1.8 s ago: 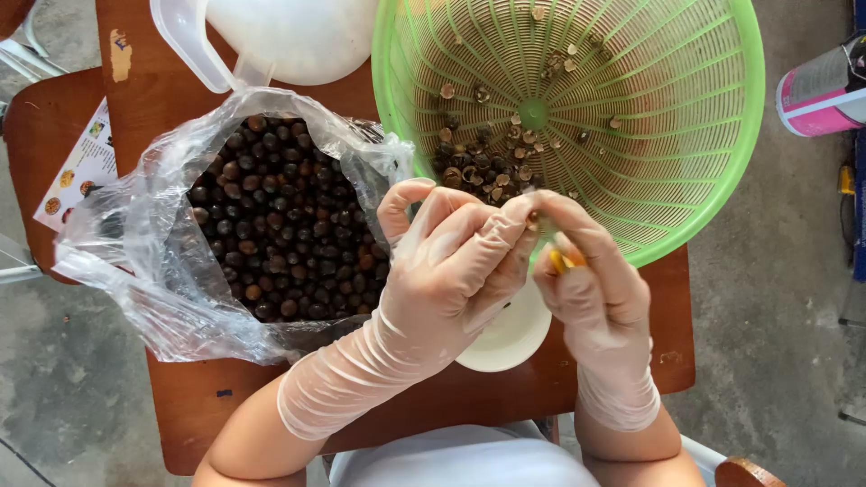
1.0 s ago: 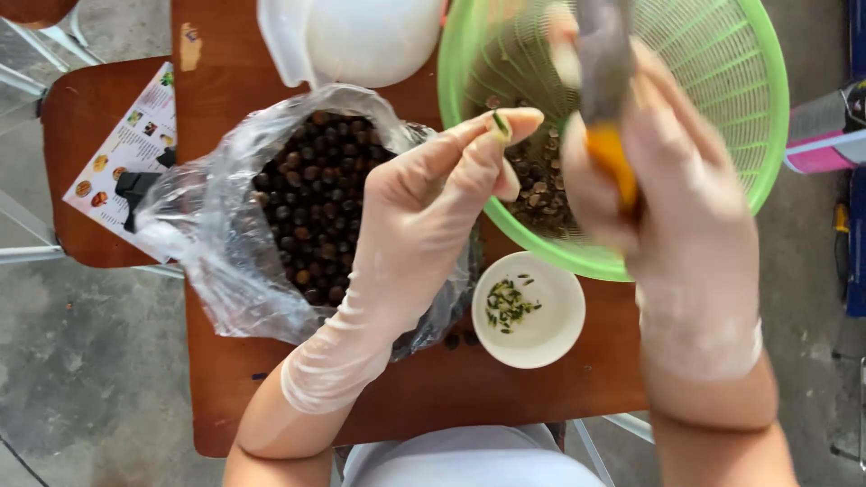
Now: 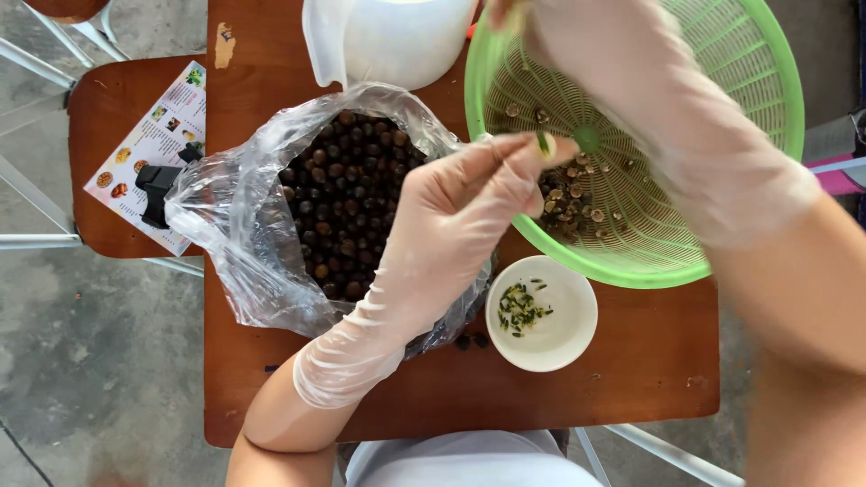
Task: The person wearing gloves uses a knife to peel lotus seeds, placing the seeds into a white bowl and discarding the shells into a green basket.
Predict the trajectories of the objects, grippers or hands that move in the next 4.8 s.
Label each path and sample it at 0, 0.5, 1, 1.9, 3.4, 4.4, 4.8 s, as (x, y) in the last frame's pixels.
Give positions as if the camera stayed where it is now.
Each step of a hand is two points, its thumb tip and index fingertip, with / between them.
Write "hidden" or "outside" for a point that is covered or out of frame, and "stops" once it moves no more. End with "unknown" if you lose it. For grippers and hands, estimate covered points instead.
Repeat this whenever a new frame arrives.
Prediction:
yellow-handled knife: (689, 236) (697, 267) (640, 288) (638, 296) (637, 294) (684, 238) (659, 240)
peeled lotus seed with green germ: (544, 143) (585, 251) (557, 239) (567, 262) (564, 282) hidden hidden
left hand: (530, 160)/(556, 138) (573, 265)/(590, 255) (552, 253)/(569, 237) (560, 278)/(581, 246) (558, 297)/(575, 280) unknown
right hand: outside/(543, 33) (707, 296)/(693, 271) (652, 310)/(649, 279) (656, 320)/(650, 287) (659, 287)/(643, 269) (679, 261)/(679, 209) (663, 272)/(648, 224)

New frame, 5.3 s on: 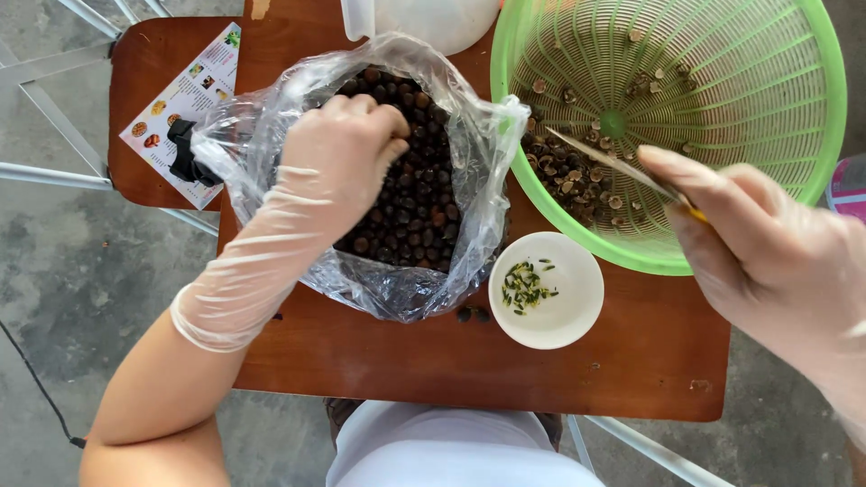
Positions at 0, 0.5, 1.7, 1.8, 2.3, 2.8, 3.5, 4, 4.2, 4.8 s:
yellow-handled knife: (666, 192) (613, 143) (632, 202) (627, 205) (612, 213) (632, 196) (624, 209) (621, 207) (621, 218) (614, 217)
dark-shelled lotus seed: hidden hidden (619, 171) (622, 172) (610, 180) (622, 192) (623, 183) (625, 189) (613, 185) (607, 191)
left hand: (405, 146)/(393, 135) (399, 189)/(393, 185) (610, 192)/(615, 165) (613, 190)/(611, 173) (606, 199)/(601, 184) (618, 198)/(614, 212) (617, 197)/(618, 186) (621, 216)/(611, 196) (599, 202)/(610, 188) (568, 211)/(603, 177)
right hand: (678, 209)/(655, 155) (598, 164)/(602, 99) (636, 235)/(639, 166) (632, 240)/(636, 167) (626, 238)/(615, 187) (665, 227)/(631, 196) (641, 235)/(627, 189) (639, 238)/(631, 204) (624, 245)/(628, 194) (625, 241)/(622, 200)

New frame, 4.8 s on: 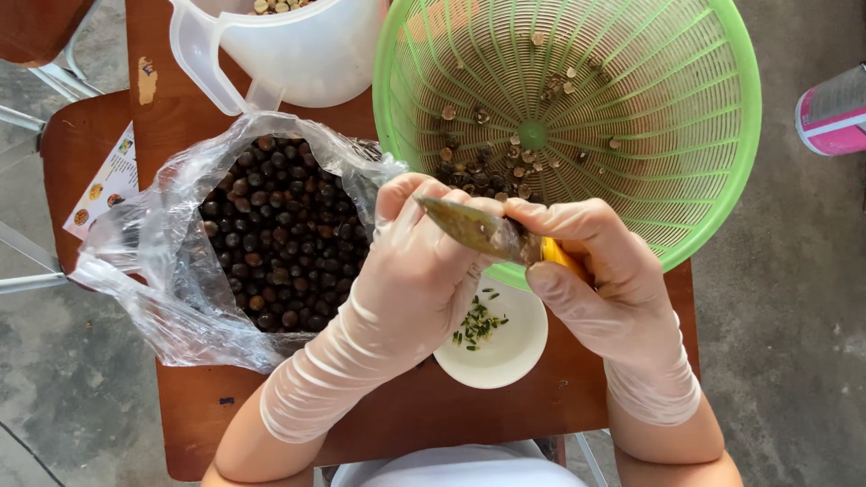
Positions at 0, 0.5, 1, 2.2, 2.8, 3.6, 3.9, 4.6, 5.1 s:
yellow-handled knife: (528, 246) (526, 224) (529, 245) (539, 195) (527, 216) (522, 255) (518, 253) (524, 239) (522, 241)
dark-shelled lotus seed: (511, 223) (520, 220) (516, 227) (484, 190) (491, 200) (498, 222) (499, 223) (501, 229) (508, 226)
left hand: (480, 248)/(500, 212) (505, 232)/(492, 210) (504, 242)/(488, 208) (488, 205)/(474, 195) (502, 219)/(488, 195) (498, 246)/(488, 209) (503, 237)/(497, 207) (510, 244)/(489, 204) (515, 244)/(494, 221)
right hand: (541, 271)/(534, 226) (545, 248)/(534, 213) (545, 271)/(532, 218) (523, 228)/(552, 141) (551, 255)/(542, 185) (539, 291)/(518, 203) (536, 292)/(524, 215) (553, 280)/(523, 213) (543, 274)/(542, 223)

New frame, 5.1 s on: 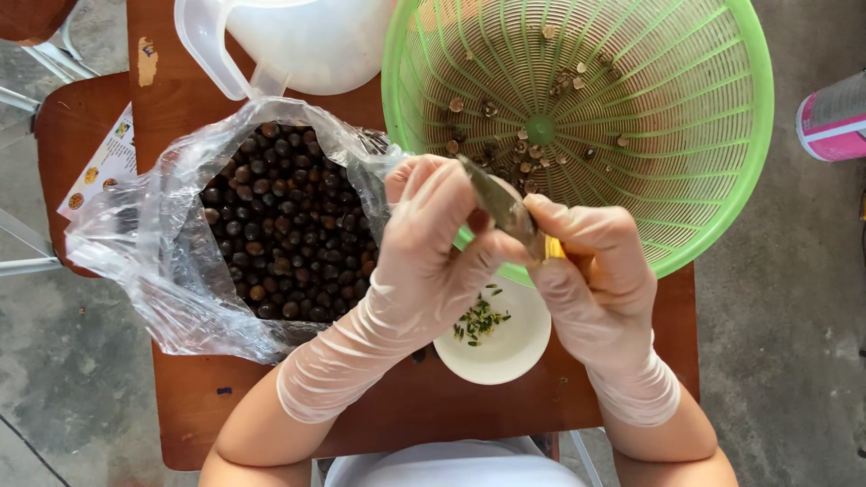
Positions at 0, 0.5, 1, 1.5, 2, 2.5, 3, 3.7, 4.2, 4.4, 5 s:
yellow-handled knife: (533, 237) (536, 247) (538, 249) (543, 250) (548, 221) (539, 247) (568, 232) (539, 242) (554, 222) (553, 218) (540, 235)
left hand: (528, 239)/(506, 216) (519, 237)/(518, 205) (527, 247)/(512, 217) (530, 260)/(514, 197) (530, 233)/(514, 204) (525, 238)/(505, 211) (532, 265)/(512, 234) (532, 244)/(506, 215) (521, 228)/(522, 193) (517, 224)/(521, 194) (503, 220)/(512, 190)
right hand: (554, 270)/(554, 219) (555, 282)/(552, 215) (558, 284)/(562, 227) (551, 283)/(546, 207) (586, 251)/(548, 219) (560, 286)/(557, 211) (598, 261)/(548, 225) (564, 290)/(545, 202) (590, 240)/(543, 214) (586, 244)/(542, 198) (558, 265)/(542, 195)

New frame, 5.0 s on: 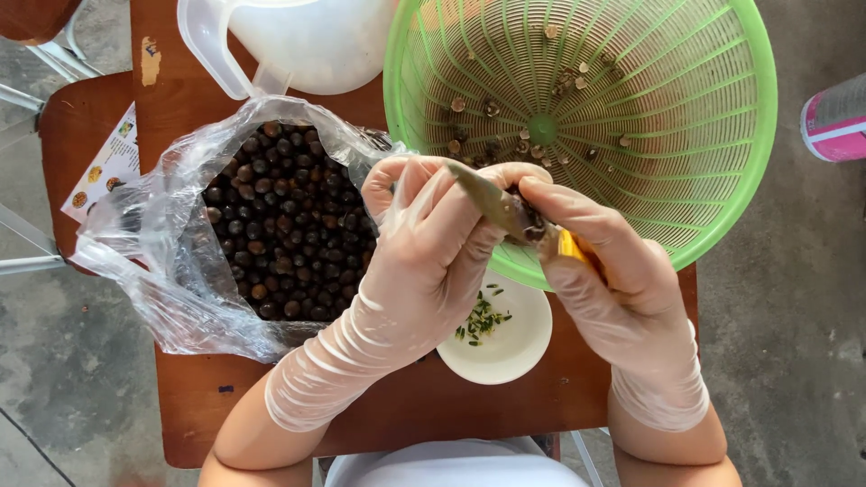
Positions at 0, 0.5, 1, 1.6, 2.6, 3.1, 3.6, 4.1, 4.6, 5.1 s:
yellow-handled knife: (544, 235) (543, 248) (544, 249) (547, 226) (559, 226) (536, 244) (539, 224) (535, 229) (542, 225) (552, 224)
left hand: (507, 220)/(516, 190) (516, 235)/(514, 203) (515, 239)/(507, 184) (536, 243)/(514, 200) (527, 233)/(529, 202) (517, 228)/(516, 185) (520, 233)/(495, 215) (510, 214)/(504, 185) (501, 217)/(499, 191) (538, 267)/(511, 217)
right hand: (561, 265)/(546, 195) (551, 284)/(542, 210) (541, 282)/(540, 206) (572, 261)/(562, 219) (595, 248)/(554, 207) (554, 275)/(536, 183) (562, 251)/(533, 202) (550, 256)/(529, 196) (559, 253)/(535, 205) (565, 254)/(550, 197)

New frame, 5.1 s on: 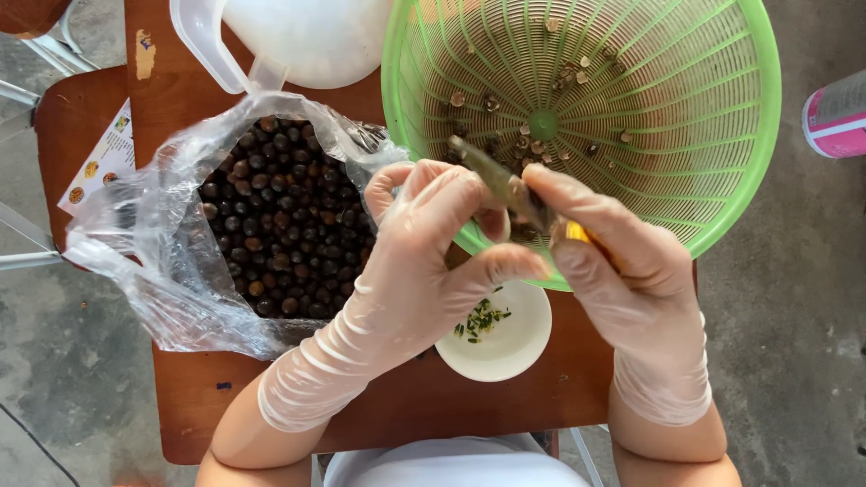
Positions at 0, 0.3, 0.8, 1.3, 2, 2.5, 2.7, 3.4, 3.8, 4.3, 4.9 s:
yellow-handled knife: (552, 221) (556, 234) (589, 185) (573, 221) (558, 258) (549, 262) (546, 257) (539, 249) (535, 248) (539, 240) (567, 232)
dark-shelled lotus seed: hidden (518, 211) (524, 223) (514, 213) (518, 235) (514, 231) (515, 230) (513, 224) (515, 228) (521, 222) (523, 220)
left hand: (538, 264)/(511, 213) (527, 235)/(499, 212) (526, 242)/(527, 227) (517, 233)/(524, 198) (523, 265)/(505, 218) (513, 251)/(498, 206) (507, 251)/(496, 212) (516, 243)/(495, 217) (520, 247)/(502, 221) (521, 244)/(510, 224) (524, 247)/(524, 215)
right hand: (566, 250)/(550, 193) (582, 266)/(562, 207) (587, 222)/(592, 151) (612, 250)/(565, 185) (598, 289)/(541, 211) (591, 294)/(542, 210) (588, 293)/(540, 198) (572, 290)/(534, 194) (567, 293)/(542, 210) (575, 286)/(545, 198) (599, 269)/(556, 201)

